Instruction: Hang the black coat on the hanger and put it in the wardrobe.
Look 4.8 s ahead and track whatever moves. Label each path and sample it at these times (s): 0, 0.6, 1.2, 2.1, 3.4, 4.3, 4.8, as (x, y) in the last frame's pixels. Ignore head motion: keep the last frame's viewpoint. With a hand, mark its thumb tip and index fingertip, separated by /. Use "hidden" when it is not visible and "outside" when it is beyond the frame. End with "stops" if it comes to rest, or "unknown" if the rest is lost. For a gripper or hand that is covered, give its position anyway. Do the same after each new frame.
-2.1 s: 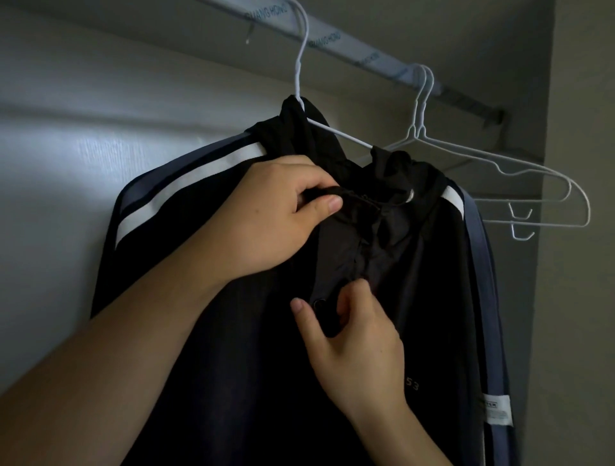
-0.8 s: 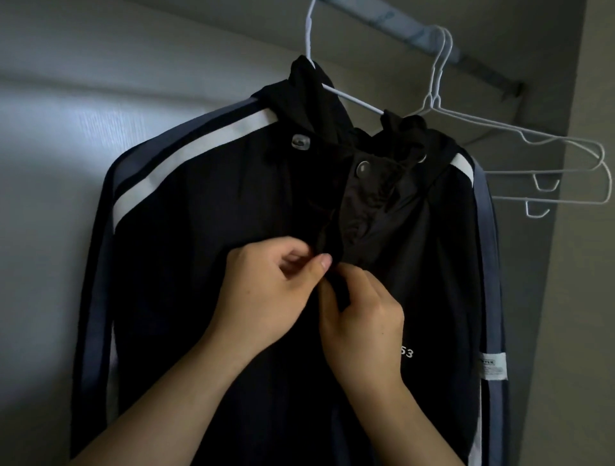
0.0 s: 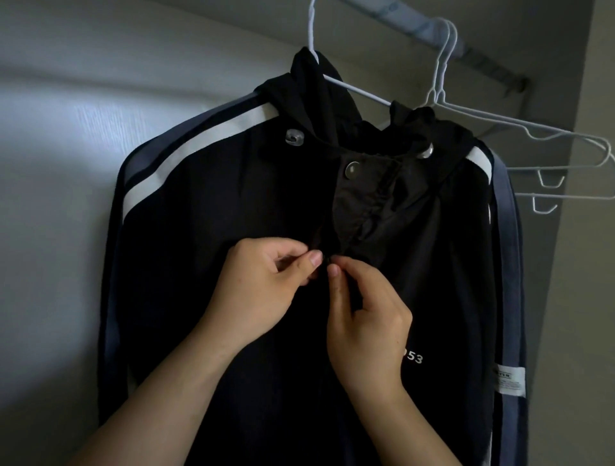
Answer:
black coat with striped sleeves: (312, 303) (315, 307) (324, 308) (311, 294) (310, 290) (317, 285) (313, 279)
left hand: (318, 253)/(321, 261) (311, 252)/(308, 250) (320, 244)/(311, 246) (220, 101)/(212, 135) (160, 143)/(169, 142) (182, 126)/(196, 133) (191, 117)/(221, 116)
right hand: (339, 268)/(335, 257) (356, 289)/(336, 261) (373, 265)/(363, 241) (378, 92)/(380, 115) (485, 145)/(482, 140) (425, 110)/(419, 110) (411, 94)/(413, 130)

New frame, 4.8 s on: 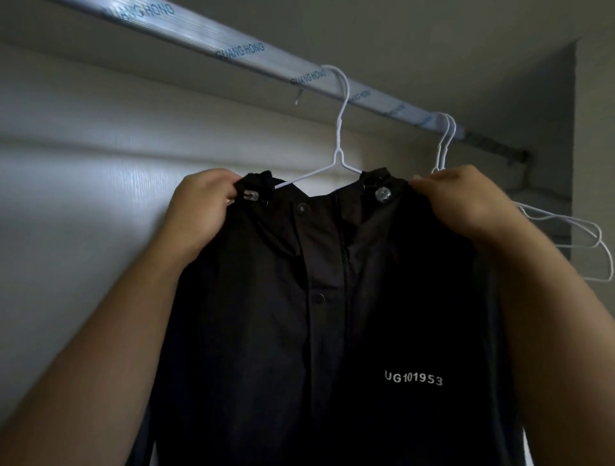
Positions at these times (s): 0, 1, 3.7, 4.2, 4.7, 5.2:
black coat with striped sleeves: (327, 341) (323, 330) (328, 350) (335, 372) (332, 342) (328, 365)
left hand: (228, 192)/(253, 191) (256, 207)/(265, 210) (220, 207)/(216, 210) (292, 362)/(286, 359) outside outside
right hand: (416, 178)/(420, 206) (384, 185)/(385, 187) (413, 179)/(402, 175) (357, 371)/(358, 361) outside outside

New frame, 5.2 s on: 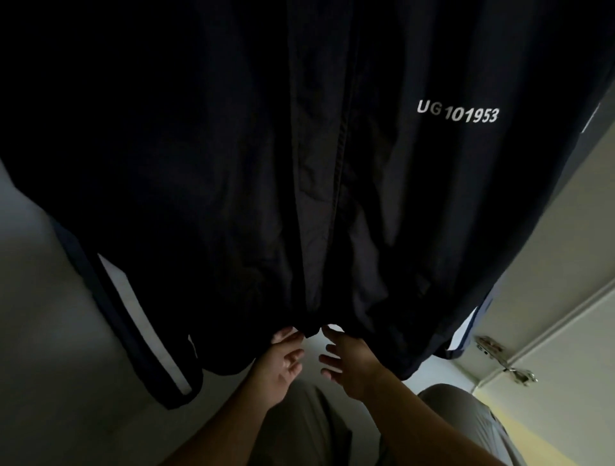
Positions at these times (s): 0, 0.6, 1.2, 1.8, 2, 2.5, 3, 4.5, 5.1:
black coat with striped sleeves: (312, 144) (320, 153) (321, 154) (320, 155) (321, 152) (317, 111) (335, 53) (307, 32) (310, 30)
left hand: (304, 338)/(298, 329) (304, 345)/(303, 347) (307, 354)/(301, 354) (310, 351)/(304, 350) (303, 343)/(300, 353) (300, 267)/(291, 267) outside outside outside
right hand: (321, 327)/(326, 331) (315, 354)/(314, 349) (314, 356)/(311, 354) (320, 353)/(316, 352) (316, 349)/(311, 356) (306, 257)/(321, 272) outside outside outside

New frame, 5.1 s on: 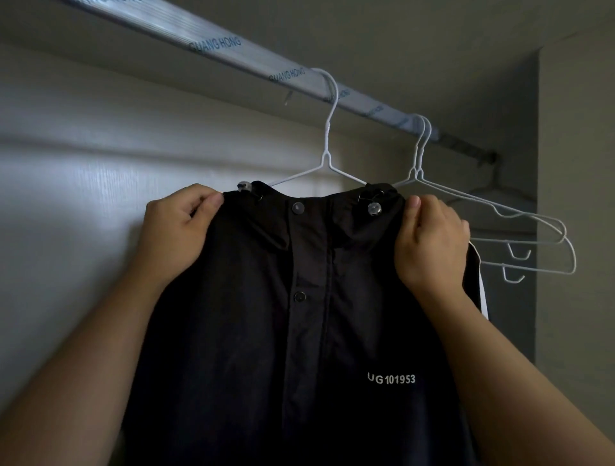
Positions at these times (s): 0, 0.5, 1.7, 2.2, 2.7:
black coat with striped sleeves: (303, 341) (306, 337) (305, 344) (311, 341) (331, 343)
left hand: (216, 195)/(222, 203) (192, 213)/(196, 208) (208, 200)/(211, 187) (194, 203)/(203, 197) (201, 226)/(208, 197)
right hand: (419, 198)/(414, 220) (424, 202)/(419, 222) (444, 250)/(442, 231) (459, 246)/(447, 245) (464, 232)/(451, 248)

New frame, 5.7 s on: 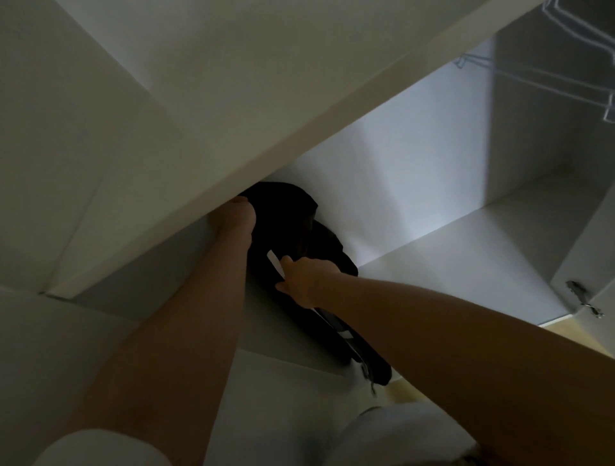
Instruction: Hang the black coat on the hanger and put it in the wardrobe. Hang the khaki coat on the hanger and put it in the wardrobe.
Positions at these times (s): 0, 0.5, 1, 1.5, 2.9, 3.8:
black coat with striped sleeves: (307, 259) (315, 220) (315, 220) (315, 220) (315, 220) hidden
white wire hanger: (567, 53) (567, 53) (567, 53) (605, 54) outside hidden
left hand: (240, 206)/(237, 207) (447, 143)/(458, 129) outside (602, 23)/(614, 45) outside unknown
right hand: (277, 280)/(286, 257) (481, 211)/(476, 215) outside outside outside unknown

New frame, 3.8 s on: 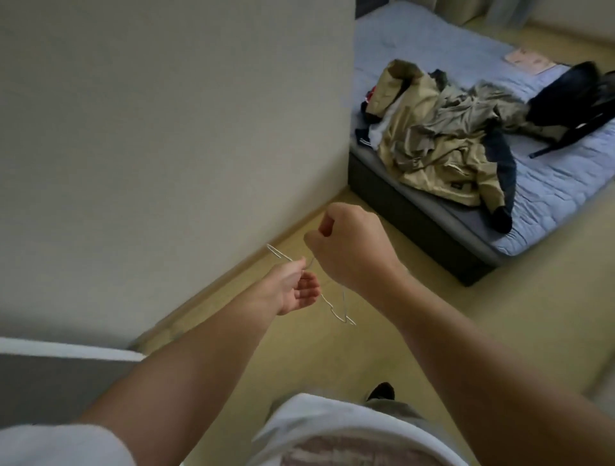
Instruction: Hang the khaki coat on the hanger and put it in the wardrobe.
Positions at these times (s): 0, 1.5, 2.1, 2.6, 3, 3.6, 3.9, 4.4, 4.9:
white wire hanger: (315, 279) (493, 75) (459, 110) (447, 108) (459, 86) (531, 14) outside outside outside
khaki coat: (461, 117) (461, 117) (455, 131) (445, 144) (463, 116) (492, 86) (509, 61) (484, 62) (401, 92)
left hand: (306, 266)/(312, 280) (499, 70)/(495, 69) (423, 119)/(423, 120) (411, 130)/(409, 133) (436, 97)/(441, 97) outside outside outside outside
right hand: (314, 234)/(323, 242) (476, 87)/(475, 90) (453, 110)/(453, 109) (454, 105)/(442, 111) (463, 84)/(450, 95) (486, 34)/(508, 48) outside/(538, 12) outside outside

